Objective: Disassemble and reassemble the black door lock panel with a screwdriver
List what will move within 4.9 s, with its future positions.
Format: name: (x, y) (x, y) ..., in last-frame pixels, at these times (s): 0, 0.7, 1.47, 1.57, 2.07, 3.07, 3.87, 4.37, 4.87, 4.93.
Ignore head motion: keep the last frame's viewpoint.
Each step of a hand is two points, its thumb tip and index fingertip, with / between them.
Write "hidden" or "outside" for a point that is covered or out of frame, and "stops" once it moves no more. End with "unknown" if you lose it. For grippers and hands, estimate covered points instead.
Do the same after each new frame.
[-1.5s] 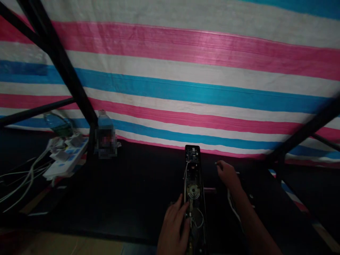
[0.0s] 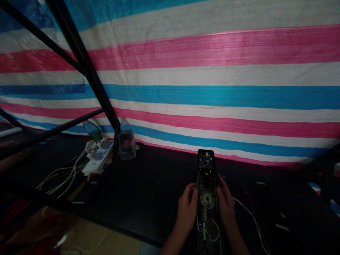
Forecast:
left hand: (196, 189)/(199, 185) (198, 190)/(198, 178) (198, 193)/(199, 181) stops
right hand: (218, 188)/(218, 177) (217, 191)/(219, 178) (216, 188)/(213, 178) (216, 188)/(213, 178) (217, 189)/(214, 177) (215, 186)/(212, 176) (214, 182)/(212, 174) stops

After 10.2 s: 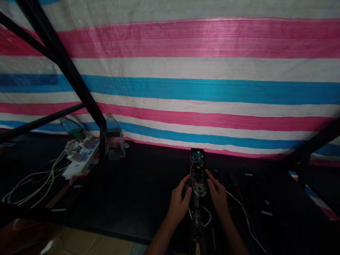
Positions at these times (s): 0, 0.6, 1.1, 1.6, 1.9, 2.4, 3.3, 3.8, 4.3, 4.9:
right hand: (208, 179)/(206, 171) (207, 176)/(204, 169) (206, 175)/(204, 169) (206, 178)/(204, 170) (207, 180)/(205, 172) (208, 181)/(205, 172) (208, 185)/(206, 175) (208, 187)/(206, 177) unknown

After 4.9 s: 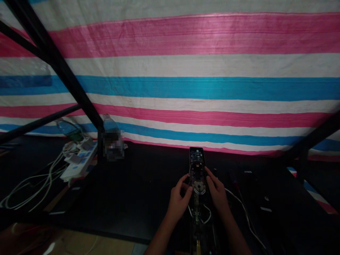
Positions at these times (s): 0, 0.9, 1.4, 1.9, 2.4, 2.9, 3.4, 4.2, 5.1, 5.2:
right hand: (207, 177)/(205, 168) (205, 172)/(203, 166) (206, 175)/(203, 168) (207, 177)/(204, 169) (207, 177)/(204, 169) (207, 177)/(204, 170) (208, 178)/(204, 170) (210, 178)/(210, 167) (194, 174)/(191, 174) (195, 174)/(192, 174)

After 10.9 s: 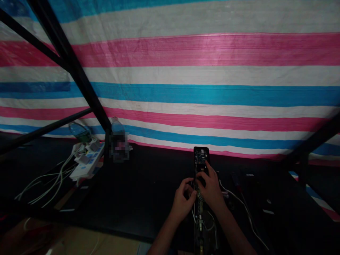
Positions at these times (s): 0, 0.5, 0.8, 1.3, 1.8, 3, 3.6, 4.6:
black door lock panel: (202, 200) (202, 199) (203, 193) (203, 195) (203, 194) (203, 194) (202, 193) (203, 196)
left hand: (196, 191)/(193, 180) (195, 191)/(192, 180) (195, 189)/(192, 180) (192, 195)/(198, 190) (195, 198)/(196, 188) (197, 191)/(192, 174) stops
right hand: (199, 180)/(196, 178) (199, 178)/(194, 168) (198, 173)/(194, 170) (195, 166)/(189, 158) (194, 163)/(187, 160) (194, 163)/(190, 163) (194, 164)/(191, 166) (205, 171)/(202, 168)

